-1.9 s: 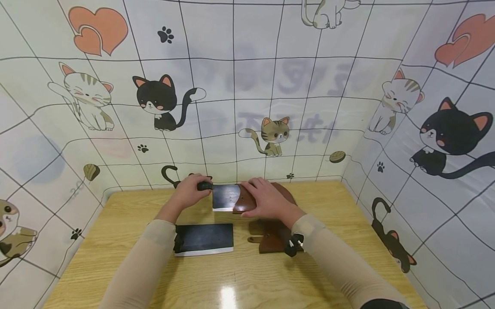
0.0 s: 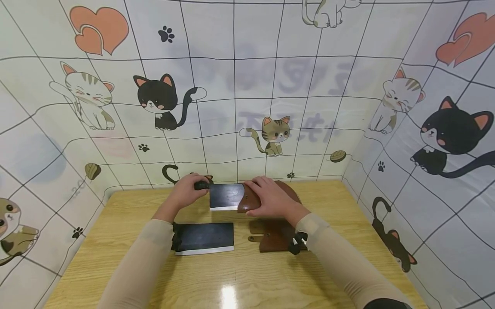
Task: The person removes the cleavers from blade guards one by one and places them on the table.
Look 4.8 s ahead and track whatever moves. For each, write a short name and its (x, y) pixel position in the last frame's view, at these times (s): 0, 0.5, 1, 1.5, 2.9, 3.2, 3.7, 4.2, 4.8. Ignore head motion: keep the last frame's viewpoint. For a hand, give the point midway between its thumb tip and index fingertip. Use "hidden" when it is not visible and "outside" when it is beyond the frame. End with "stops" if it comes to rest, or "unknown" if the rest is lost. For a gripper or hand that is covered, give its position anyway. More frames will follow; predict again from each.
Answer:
black-handled cleaver: (224, 196) (223, 196) (221, 195) (220, 196) (203, 199) (200, 201) (196, 205) stops
brown leather blade guard: (269, 197) (270, 196) (272, 197) (274, 196) (283, 196) (286, 197) (286, 199) (284, 200) (281, 202)
left hand: (211, 187) (210, 187) (208, 187) (207, 187) (188, 192) (185, 193) (182, 196) stops
right hand: (248, 198) (249, 197) (250, 197) (253, 197) (268, 195) (270, 197) (271, 199) (269, 200) (266, 201)

